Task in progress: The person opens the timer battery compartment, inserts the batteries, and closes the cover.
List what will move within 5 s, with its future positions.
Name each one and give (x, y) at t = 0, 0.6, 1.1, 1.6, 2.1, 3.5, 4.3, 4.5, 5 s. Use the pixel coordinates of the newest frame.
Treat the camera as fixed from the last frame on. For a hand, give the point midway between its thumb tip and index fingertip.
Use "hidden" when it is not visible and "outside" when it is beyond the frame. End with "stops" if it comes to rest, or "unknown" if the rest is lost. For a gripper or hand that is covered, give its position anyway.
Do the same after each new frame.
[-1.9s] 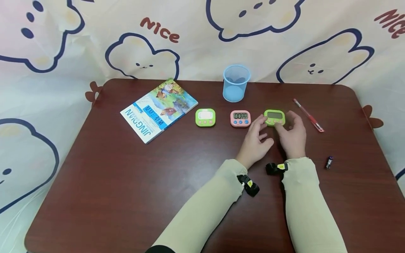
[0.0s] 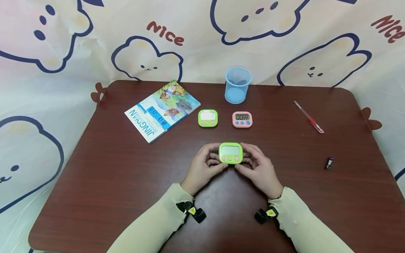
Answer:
green digital timer: (230, 153) (236, 158) (238, 158) (232, 162) (230, 158) (230, 150) (237, 159) (238, 163) (233, 159)
left hand: (221, 154) (225, 160) (227, 158) (229, 161) (223, 156) (215, 155) (220, 160) (224, 159) (226, 159)
right hand: (233, 155) (232, 157) (232, 157) (226, 162) (227, 160) (235, 153) (238, 153) (237, 155) (232, 153)

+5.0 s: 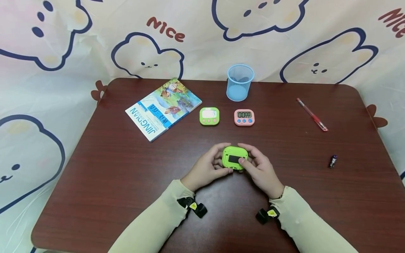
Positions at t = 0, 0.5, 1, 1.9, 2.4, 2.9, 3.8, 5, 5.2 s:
green battery cover: (235, 150) (232, 148) (230, 149) (232, 148) (238, 145) (257, 148) (262, 153) stops
right hand: (234, 152) (230, 148) (228, 149) (236, 150) (241, 148) (260, 150) (267, 155) (329, 158) (326, 157)

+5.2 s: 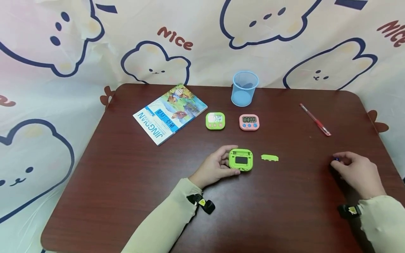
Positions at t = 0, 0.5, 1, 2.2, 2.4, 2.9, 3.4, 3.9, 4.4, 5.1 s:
small black battery: (337, 160) (299, 158) (275, 158) (243, 155) (242, 154) (241, 152) (239, 148) (240, 148) (239, 149) hidden
right hand: (329, 160) (300, 160) (276, 160) (246, 155) (245, 155) (244, 153) (239, 155) (239, 156) (236, 156) (234, 156)

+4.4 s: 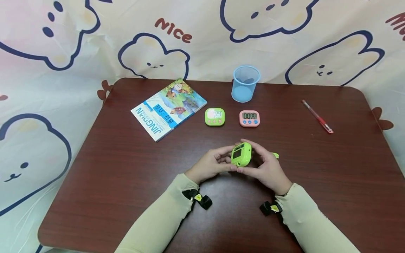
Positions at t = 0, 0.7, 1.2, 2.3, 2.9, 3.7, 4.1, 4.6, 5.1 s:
green digital timer: (241, 154) (240, 151) (241, 149) (238, 144) (241, 145) (238, 154) (236, 147) (236, 143) (237, 144)
left hand: (235, 156) (239, 152) (231, 148) (220, 145) (225, 154) (227, 151) (224, 146) (223, 143) (226, 145)
right hand: (235, 154) (233, 153) (239, 150) (245, 148) (241, 148) (236, 154) (240, 153) (240, 149) (241, 148)

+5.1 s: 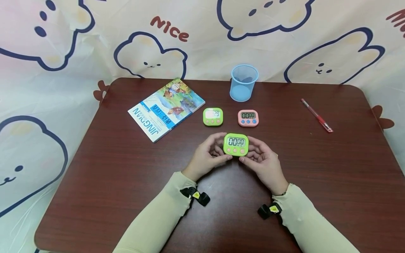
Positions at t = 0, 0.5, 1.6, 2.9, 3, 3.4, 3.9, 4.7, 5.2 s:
green digital timer: (236, 144) (244, 139) (288, 119) (257, 141) (256, 141) (256, 140) (253, 145) (248, 139) (250, 136)
small black battery: hidden hidden hidden hidden hidden hidden (256, 152) (249, 145) (257, 135)
left hand: (225, 146) (234, 141) (276, 121) (248, 142) (247, 142) (247, 145) (246, 146) (237, 138) (235, 137)
right hand: (239, 148) (247, 142) (290, 122) (261, 145) (260, 145) (255, 142) (247, 146) (252, 140) (257, 137)

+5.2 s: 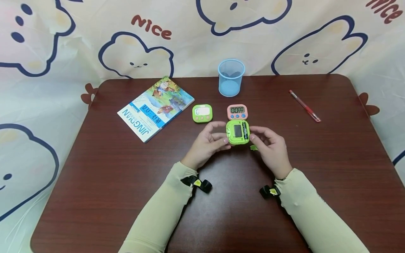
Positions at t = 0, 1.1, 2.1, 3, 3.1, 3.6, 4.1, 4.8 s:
green digital timer: (238, 131) (233, 138) (241, 148) (234, 141) (233, 140) (230, 139) (234, 144) (236, 137)
green battery cover: (254, 148) (258, 147) (243, 139) (234, 132) (234, 131) (231, 130) hidden hidden
small black battery: (245, 130) (233, 132) hidden hidden hidden hidden hidden hidden
left hand: (224, 133) (228, 137) (237, 147) (228, 131) (227, 130) (224, 133) stops
right hand: (245, 132) (259, 148) (242, 137) (234, 133) (233, 132) (226, 138) (222, 142) (229, 136)

